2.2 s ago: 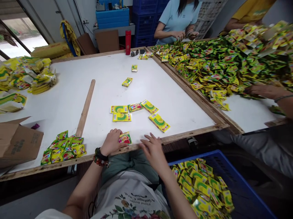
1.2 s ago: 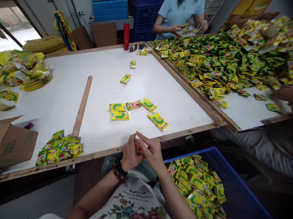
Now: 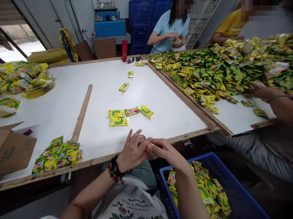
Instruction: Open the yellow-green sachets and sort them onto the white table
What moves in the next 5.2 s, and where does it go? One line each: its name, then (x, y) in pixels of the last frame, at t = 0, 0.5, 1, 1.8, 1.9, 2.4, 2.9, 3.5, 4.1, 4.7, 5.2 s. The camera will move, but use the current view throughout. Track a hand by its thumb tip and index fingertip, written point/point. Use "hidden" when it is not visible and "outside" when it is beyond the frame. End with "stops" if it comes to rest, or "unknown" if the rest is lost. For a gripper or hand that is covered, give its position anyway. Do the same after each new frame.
yellow-green sachet pack: (147, 149) (136, 148) (137, 150) hidden hidden hidden hidden hidden hidden hidden hidden
yellow-green sachet pack: (119, 122) (119, 122) (119, 122) (122, 122) (122, 121) (137, 149) (135, 149) (164, 174) hidden hidden hidden
yellow-green sachet pack: (115, 114) (115, 114) (115, 114) (115, 114) (115, 114) (115, 114) (115, 114) (115, 114) (130, 134) (137, 145) (136, 145)
left hand: (147, 153)/(151, 140) (139, 153)/(131, 140) (143, 154)/(136, 141) (120, 124)/(123, 122) (120, 124)/(124, 120) (142, 151)/(132, 138) (142, 155)/(138, 147) (139, 147)/(138, 132) (126, 132)/(125, 137) (144, 150)/(131, 134) (143, 152)/(135, 137)
right hand: (148, 145)/(142, 144) (138, 143)/(136, 143) (136, 145)/(133, 138) (164, 154)/(160, 146) (151, 149)/(148, 140) (139, 142)/(134, 141) (136, 150)/(132, 141) (160, 159)/(155, 152) (130, 137)/(128, 124) (141, 139)/(137, 133) (136, 144)/(133, 138)

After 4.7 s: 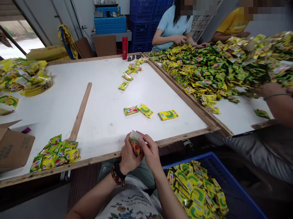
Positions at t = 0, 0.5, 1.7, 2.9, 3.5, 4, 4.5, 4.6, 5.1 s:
yellow-green sachet pack: (145, 110) (145, 110) (145, 110) (145, 110) (145, 113) (140, 144) (138, 147) (136, 144) (147, 153)
left hand: (143, 149)/(130, 133) (141, 151)/(134, 136) (127, 120)/(124, 113) (139, 149)/(135, 139) (144, 117)/(147, 112) (141, 150)/(134, 131) (142, 152)/(134, 136) (142, 153)/(138, 139) (145, 159)/(142, 143)
right hand: (140, 138)/(135, 132) (135, 143)/(132, 137) (144, 147)/(142, 139) (130, 147)/(126, 136) (158, 146)/(154, 138) (142, 135)/(139, 139) (132, 149)/(129, 138) (134, 146)/(131, 137) (151, 156)/(144, 146)

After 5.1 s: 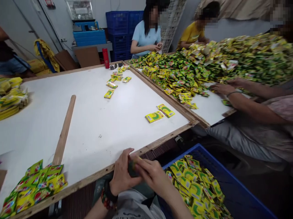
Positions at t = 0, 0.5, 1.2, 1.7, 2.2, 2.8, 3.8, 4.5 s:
yellow-green sachet pack: (154, 117) (153, 117) (118, 164) (118, 153) (122, 156) (118, 156) hidden hidden
yellow-green sachet pack: hidden hidden hidden hidden hidden (169, 116) (136, 141) (120, 155)
left hand: (138, 169)/(133, 152) (137, 153)/(142, 151) (113, 142)/(112, 136) (121, 155)/(113, 139) (128, 157)/(119, 147) (124, 155)/(123, 150) (137, 152)/(126, 136) (133, 155)/(122, 141)
right hand: (142, 165)/(135, 155) (158, 119)/(149, 110) (123, 158)/(121, 147) (119, 147)/(123, 133) (121, 155)/(117, 145) (117, 159)/(111, 148) (135, 146)/(131, 136) (124, 156)/(120, 148)

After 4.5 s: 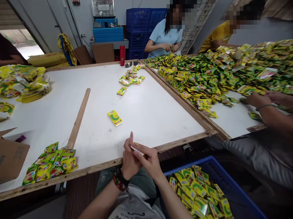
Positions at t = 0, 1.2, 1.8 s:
yellow-green sachet pack: (115, 118) (121, 122) (134, 152)
left hand: (142, 153)/(132, 137) (122, 118)/(121, 124) (140, 157)/(128, 141)
right hand: (134, 151)/(131, 144) (142, 141)/(140, 130) (140, 146)/(133, 141)

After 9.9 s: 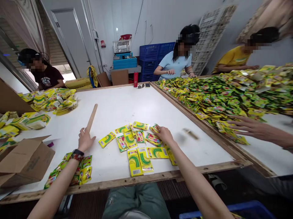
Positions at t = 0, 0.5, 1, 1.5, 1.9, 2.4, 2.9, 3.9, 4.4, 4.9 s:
yellow-green sachet pack: (155, 129) (147, 161) (146, 170) (147, 172) (147, 169) (211, 209) hidden hidden hidden hidden
yellow-green sachet pack: (107, 139) (107, 139) (107, 139) (107, 139) (107, 139) (107, 137) (133, 168) (140, 173) (141, 176) hidden
left hand: (94, 135)/(87, 128) (149, 178)/(140, 154) (151, 177)/(139, 158) (155, 178)/(145, 160) (152, 176)/(144, 160) (115, 143)/(114, 135) (141, 181)/(138, 172) (149, 181)/(141, 164) (150, 185)/(146, 165) (126, 142)/(120, 139)
right hand: (154, 131)/(155, 127) (145, 166)/(151, 151) (148, 161)/(143, 159) (147, 169)/(145, 161) (144, 169)/(140, 159) (195, 197)/(194, 189) (138, 163)/(134, 163) (140, 169)/(135, 162) (147, 180)/(139, 168) (149, 178)/(145, 167)

